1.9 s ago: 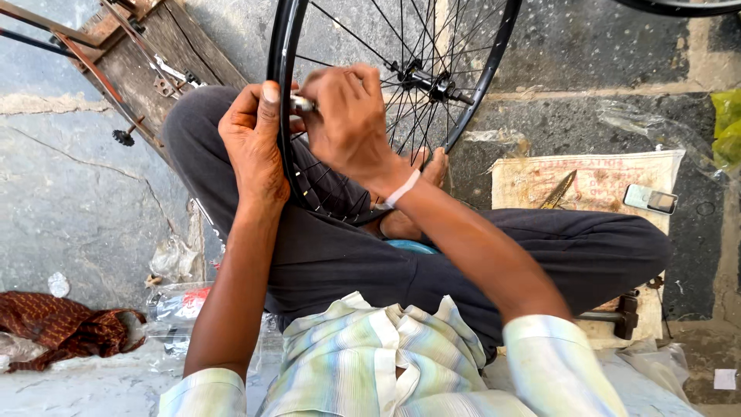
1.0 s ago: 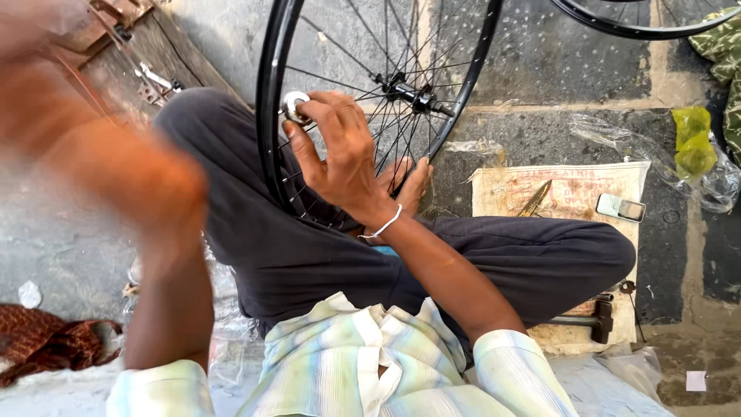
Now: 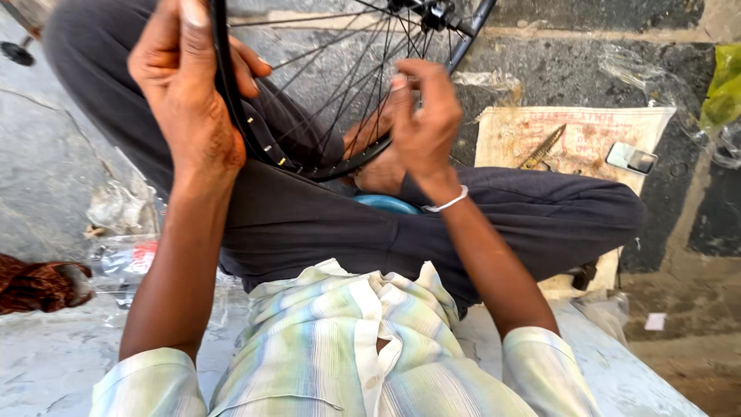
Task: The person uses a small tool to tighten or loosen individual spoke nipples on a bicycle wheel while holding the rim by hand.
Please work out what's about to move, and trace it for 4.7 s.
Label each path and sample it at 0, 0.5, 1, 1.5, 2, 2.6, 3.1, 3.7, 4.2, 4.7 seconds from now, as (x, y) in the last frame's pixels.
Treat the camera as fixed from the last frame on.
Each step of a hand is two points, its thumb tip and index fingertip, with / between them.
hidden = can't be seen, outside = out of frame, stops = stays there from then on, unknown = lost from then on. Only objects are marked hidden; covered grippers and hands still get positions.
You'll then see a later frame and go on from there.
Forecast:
black spoked bicycle wheel: (370, 41) (377, 29) (377, 29) (377, 29) (425, 4) outside (429, 1) (434, 7) stops
round silver spoke wrench: hidden hidden hidden (348, 61) (313, 46) (313, 48) (275, 37) (278, 45) (273, 51) (269, 55)
left hand: (191, 17)/(229, 19) (399, 237)/(390, 218) (384, 235)/(398, 215) (217, 60)/(193, 25) (222, 21)/(252, 21) (225, 19)/(260, 26) (220, 28)/(243, 36) (226, 30)/(243, 42) (221, 27)/(240, 39) (222, 33)/(241, 34)
right hand: (397, 81)/(399, 69) (362, 185)/(347, 178) (374, 188)/(371, 177) (330, 98)/(351, 72) (292, 74)/(312, 45) (294, 77)/(313, 51) (283, 80)/(280, 15) (280, 72)/(281, 46) (287, 55)/outside (267, 36)/outside

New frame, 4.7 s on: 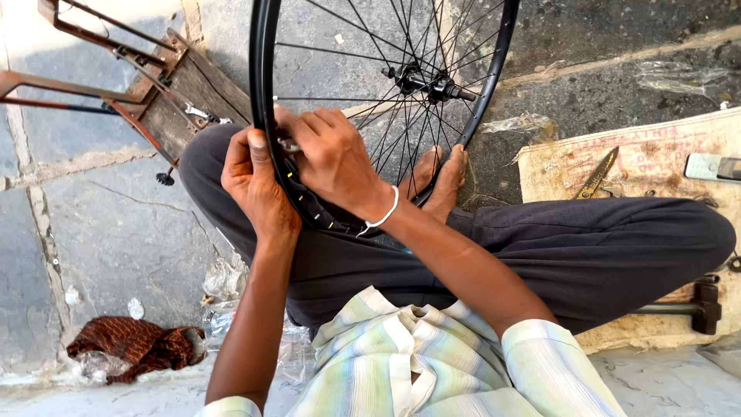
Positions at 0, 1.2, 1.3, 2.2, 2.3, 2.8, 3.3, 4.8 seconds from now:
black spoked bicycle wheel: (399, 81) (410, 80) (407, 63) (404, 41) (408, 52) (413, 57) (409, 73) (409, 74)
round silver spoke wrench: (289, 145) (307, 129) (328, 118) (282, 141) (289, 139) (302, 133) (297, 133) (304, 132)
left hand: (254, 138)/(270, 134) (233, 94)/(282, 116) (258, 82)/(289, 117) (258, 136)/(286, 134) (260, 132)/(287, 139) (264, 131)/(289, 130) (269, 136)/(289, 126) (266, 136)/(282, 143)
right hand: (289, 131)/(273, 97) (308, 147)/(310, 132) (325, 137)/(337, 115) (294, 163)/(284, 136) (296, 154)/(292, 103) (315, 151)/(300, 121) (305, 153)/(300, 103) (306, 154)/(308, 127)

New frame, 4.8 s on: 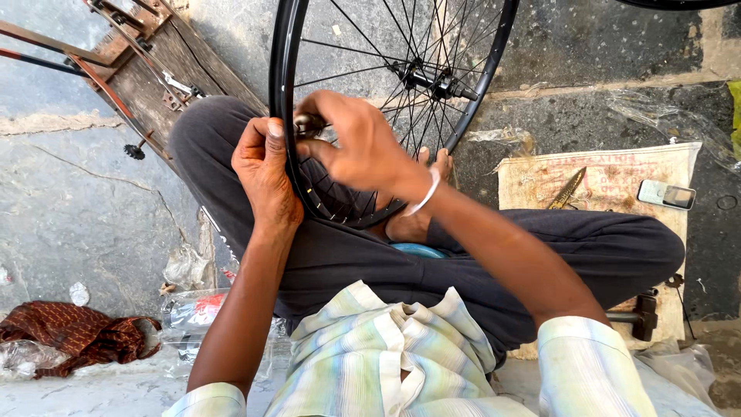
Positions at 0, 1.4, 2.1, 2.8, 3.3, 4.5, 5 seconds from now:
left hand: (270, 123)/(284, 133) (270, 119)/(280, 108) (271, 120)/(291, 117) (275, 121)/(278, 127) (271, 125)/(279, 125) (285, 128)/(277, 93) (281, 121)/(281, 90)
right hand: (307, 147)/(311, 119) (320, 127)/(321, 105) (308, 144)/(316, 118) (320, 129)/(309, 117) (317, 125)/(312, 116) (318, 157)/(293, 129) (315, 135)/(308, 114)

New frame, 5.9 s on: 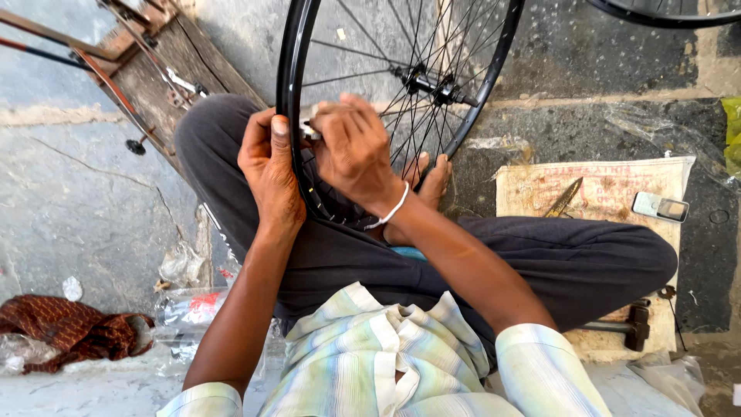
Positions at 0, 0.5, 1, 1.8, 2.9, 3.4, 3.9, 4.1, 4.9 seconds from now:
round silver spoke wrench: (309, 130) (358, 110) (302, 111) (300, 112) (309, 108) stops
left hand: (281, 121)/(293, 116) (280, 101)/(283, 80) (269, 117)/(277, 108) (275, 109)/(289, 115) (279, 102)/(290, 106) (274, 102)/(293, 107) (278, 104)/(296, 103) (280, 106)/(292, 111) (273, 99)/(292, 114)
right hand: (312, 121)/(310, 115) (351, 129)/(361, 113) (308, 140)/(301, 97) (316, 120)/(305, 92) (308, 113)/(319, 99) (313, 123)/(309, 102) (312, 131)/(315, 89) (315, 106)/(324, 98) (315, 126)/(311, 105)

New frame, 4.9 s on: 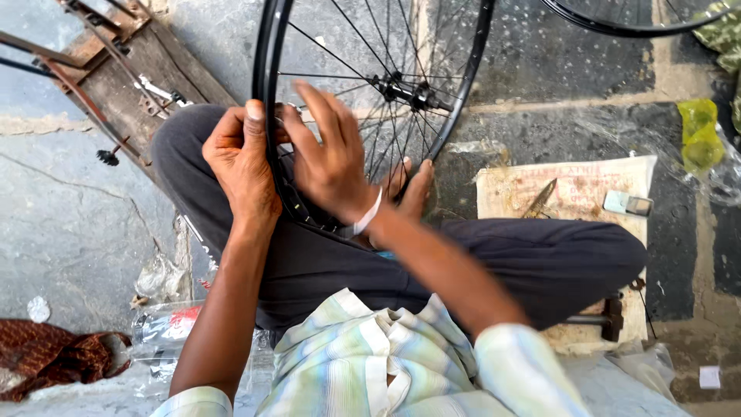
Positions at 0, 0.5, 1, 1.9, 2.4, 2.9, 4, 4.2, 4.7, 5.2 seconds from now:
black spoked bicycle wheel: (387, 90) (387, 91) (384, 92) (392, 88) (399, 86) (395, 89) (393, 74) (381, 71) (357, 68) (365, 74)
left hand: (251, 103)/(271, 119) (258, 110)/(275, 119) (255, 109)/(277, 112) (259, 112)/(271, 112) (266, 108)/(282, 108) (269, 111)/(271, 103) (269, 110)/(279, 114) (256, 107)/(267, 112) (238, 102)/(235, 77) (248, 106)/(243, 81)
right hand: (296, 130)/(291, 109) (300, 121)/(305, 103) (296, 131)/(299, 111) (296, 145)/(280, 97) (306, 129)/(306, 104) (304, 117)/(310, 108) (300, 134)/(295, 96) (290, 115)/(287, 99) (290, 133)/(261, 77) (296, 110)/(290, 87)

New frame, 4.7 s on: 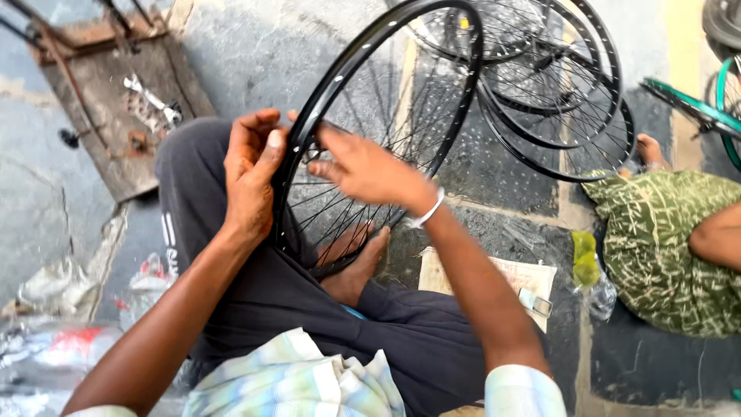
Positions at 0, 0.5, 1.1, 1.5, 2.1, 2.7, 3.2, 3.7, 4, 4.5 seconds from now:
black spoked bicycle wheel: (380, 139) (384, 145) (388, 145) (393, 144) (391, 145) (394, 151) (393, 146) (394, 148) (397, 148) (402, 150)
round silver spoke wrench: (313, 148) (317, 154) (316, 150) (318, 150) (319, 152) (377, 191) (341, 159) (321, 160) stops
left hand: (279, 133)/(277, 114) (286, 139)/(283, 118) (296, 146)/(303, 146) (298, 147)/(303, 148) (298, 147)/(300, 137) (309, 134)/(325, 119) (299, 145)/(310, 129) (298, 146)/(303, 140) (298, 146)/(305, 142) (304, 145)/(307, 141)
right hand: (310, 170)/(301, 121) (319, 154)/(322, 136) (314, 171)/(311, 138) (307, 165)/(320, 140) (309, 166)/(319, 147) (369, 200)/(376, 192) (332, 170)/(343, 153) (330, 173)/(325, 163) (329, 170)/(329, 152) (320, 177)/(322, 164)

